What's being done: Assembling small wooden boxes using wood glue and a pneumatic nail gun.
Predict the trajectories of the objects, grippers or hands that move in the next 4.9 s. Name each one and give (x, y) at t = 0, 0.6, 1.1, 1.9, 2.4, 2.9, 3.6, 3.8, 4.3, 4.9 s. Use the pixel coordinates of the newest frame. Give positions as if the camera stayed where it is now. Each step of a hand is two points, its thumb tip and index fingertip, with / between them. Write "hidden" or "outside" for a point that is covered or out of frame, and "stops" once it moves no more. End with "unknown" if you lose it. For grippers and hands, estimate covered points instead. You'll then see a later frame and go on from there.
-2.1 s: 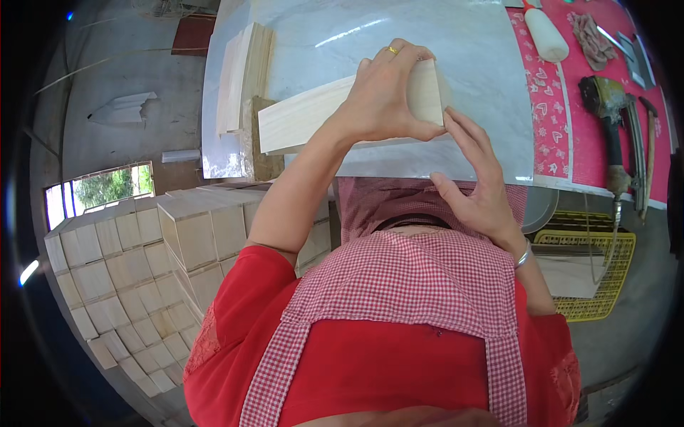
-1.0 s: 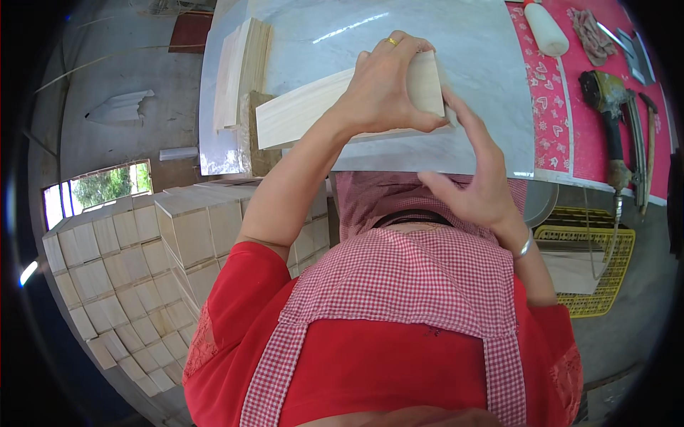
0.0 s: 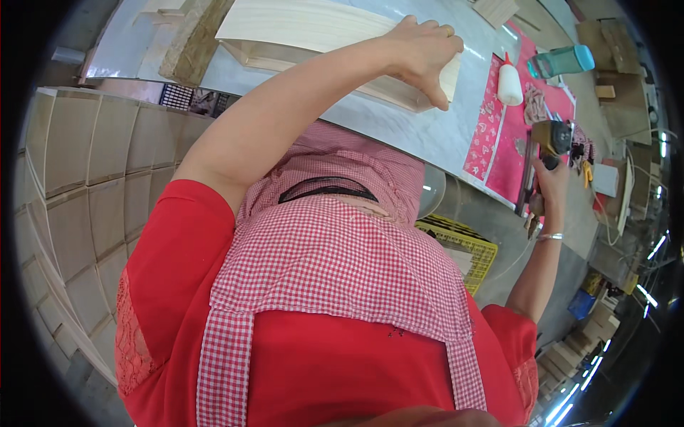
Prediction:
rectangular wooden box frame: (333, 45) (335, 44) (335, 46) (338, 51) (332, 48) (384, 52) (419, 87) (424, 87) (418, 91) (417, 92)
pneumatic nail gun: (548, 152) (524, 123) (526, 118) (528, 75) (537, 76) (573, 157) (549, 94) (535, 73) (494, 50) (512, 64)
left hand: (435, 100)/(455, 50) (439, 102)/(451, 55) (425, 87)/(434, 40) (437, 104)/(446, 56) (450, 112)/(461, 71) (375, 99)/(367, 73) (374, 80)/(379, 13) (383, 86)/(397, 17) (383, 87)/(402, 34) (397, 35)/(389, 41)
right hand: (534, 161)/(540, 164) (522, 147)/(527, 121) (518, 146)/(530, 121) (523, 95)/(527, 78) (528, 94)/(534, 84) (563, 171)/(568, 174) (544, 128)/(552, 111) (536, 115)/(544, 84) (512, 99)/(507, 61) (532, 119)/(530, 85)

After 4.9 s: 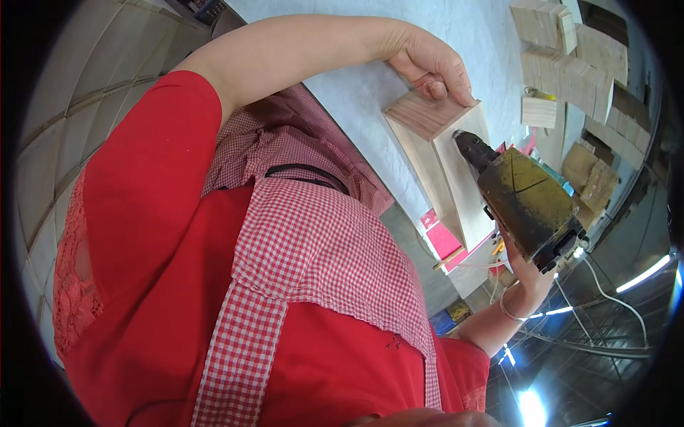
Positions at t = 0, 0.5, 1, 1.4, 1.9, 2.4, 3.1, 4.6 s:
rectangular wooden box frame: (445, 165) (442, 167) (444, 165) (445, 167) (449, 165) (450, 168) (446, 169) (437, 116)
pneumatic nail gun: (524, 201) (527, 198) (527, 195) (533, 192) (548, 161) (552, 155) (525, 192) (481, 215)
left hand: (469, 105)/(458, 102) (469, 106)/(464, 110) (421, 145)/(477, 98) (424, 145)/(479, 102) (421, 146)/(476, 101) (413, 155)/(465, 99) (423, 109)/(456, 83) (407, 36)/(386, 24)
right hand: (503, 235)/(521, 215) (500, 232)/(518, 208) (504, 221)/(516, 204) (503, 214)/(517, 195) (526, 177)/(534, 172) (523, 178)/(538, 169) (490, 218)/(511, 194) (468, 227)/(487, 223)

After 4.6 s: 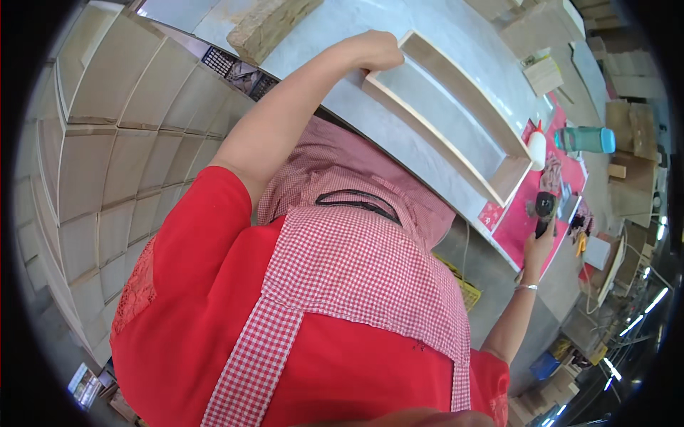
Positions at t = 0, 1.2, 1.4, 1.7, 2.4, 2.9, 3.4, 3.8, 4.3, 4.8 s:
rectangular wooden box frame: (453, 115) (437, 113) (438, 105) stops
pneumatic nail gun: (546, 211) (537, 224) stops
white glue bottle with red nozzle: (537, 148) (537, 148) (534, 146) (548, 155) (440, 102) (436, 85) (451, 55) (479, 78) (515, 126) (540, 171)
left hand: (396, 59)/(382, 59) (367, 10)/(367, 29) (342, 15)/(338, 22) (358, 61)/(354, 76) (411, 164)/(410, 155) (407, 165)/(408, 155) (405, 167)/(407, 157) (406, 164)/(404, 158) (402, 160)/(401, 155) (396, 160)/(402, 152)
right hand: (538, 230)/(555, 216) (520, 153)/(514, 147) (533, 148)/(552, 158) (542, 152)/(549, 162) (444, 105)/(470, 85) (431, 93)/(466, 70) (446, 58)/(478, 42) (474, 79)/(505, 69) (511, 128)/(540, 124) (538, 172)/(560, 172)

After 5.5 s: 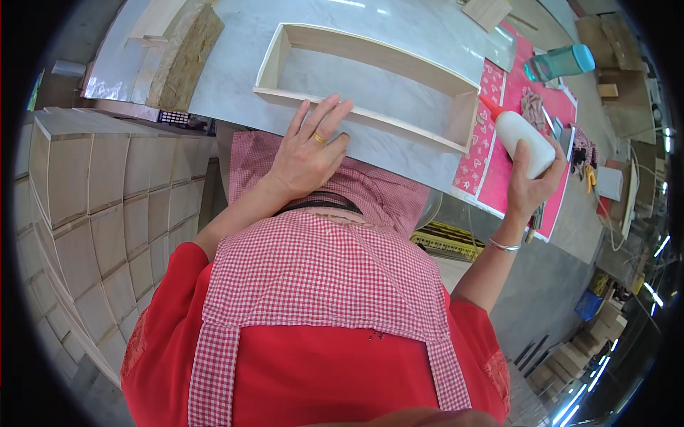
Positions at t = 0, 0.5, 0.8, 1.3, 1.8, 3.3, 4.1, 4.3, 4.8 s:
white glue bottle with red nozzle: (524, 141) (518, 181) (515, 189) (344, 96) (356, 97) (512, 194) (512, 100) (504, 86) (502, 91)
thin plywood panel: (451, 272) (451, 272) (451, 272) (451, 272) (451, 272) (451, 272) (451, 272) (451, 272) (428, 273)
left hand: (341, 153)/(343, 142) (342, 151)/(342, 141) (339, 150)/(339, 137) (352, 160)/(349, 151) (351, 164)/(348, 157) (354, 174)/(356, 162) (349, 177)/(352, 163) (339, 171)/(346, 158) (321, 159)/(329, 147)
right hand: (523, 142)/(547, 138) (518, 180)/(545, 175) (513, 193)/(542, 186) (348, 99)/(384, 66) (359, 95)/(390, 64) (516, 193)/(540, 187) (502, 101)/(520, 114) (501, 87)/(517, 95) (439, 271)/(434, 288)

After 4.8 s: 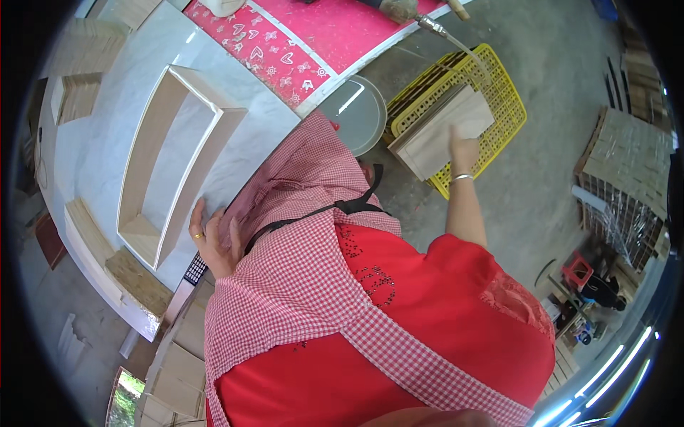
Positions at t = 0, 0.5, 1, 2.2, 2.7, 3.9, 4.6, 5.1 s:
rectangular wooden box frame: (171, 158) (171, 158) (171, 158) (171, 158) (171, 158) (171, 158) (191, 163) (190, 163)
pneumatic nail gun: (393, 7) (393, 7) (393, 7) (393, 7) (393, 7) outside outside outside
thin plywood panel: (449, 133) (497, 127) (130, 148) (160, 176) (177, 148) (151, 194) (151, 185) (153, 187)
left hand: (231, 221)/(221, 212) (234, 223)/(222, 217) (177, 261)/(164, 267) (162, 257)/(156, 256) (161, 259)/(156, 257) (192, 146)/(139, 138) (189, 127)/(160, 108) (188, 130)/(160, 112)
right hand: (451, 125)/(469, 139) (462, 125)/(465, 134) (290, 80)/(204, 19) (209, 124)/(137, 132) (223, 73)/(217, 64) outside (315, 17)/outside (254, 62)/(254, 28)

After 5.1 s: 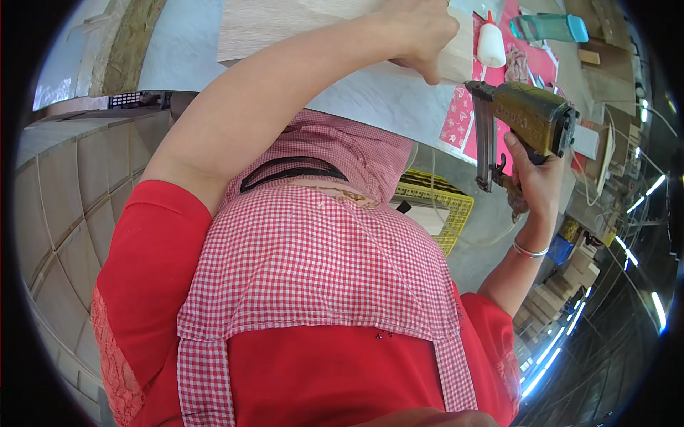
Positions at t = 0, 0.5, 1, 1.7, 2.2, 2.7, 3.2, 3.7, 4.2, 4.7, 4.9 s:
rectangular wooden box frame: (358, 56) (356, 56) (347, 65) (372, 62) (360, 59) (363, 44) (357, 24) (301, 5) (349, 31) (349, 41) (350, 44)
pneumatic nail gun: (522, 123) (519, 123) (512, 114) (507, 106) (491, 92) (417, 61) (379, 53) (488, 111) (485, 127) (490, 115) (489, 109)
thin plywood panel: (342, 21) (342, 18) (354, 27) (385, 25) (369, 16) (364, 7) outside outside (383, 16) (383, 25) (384, 27)
left hand: (428, 69)/(431, 30) (425, 68)/(428, 23) (273, 58)/outside (322, 54)/outside (292, 51)/outside (306, 51)/outside (285, 57)/outside (326, 75)/(320, 40) outside stops
right hand: (506, 137)/(516, 126) (500, 135)/(507, 132) (495, 125)/(504, 120) (483, 125)/(493, 123) (474, 115)/(486, 116) (412, 107)/(434, 99) (386, 107)/(402, 68) (467, 139)/(486, 111) (466, 148)/(485, 124) (470, 139)/(489, 111) (470, 133)/(487, 108)

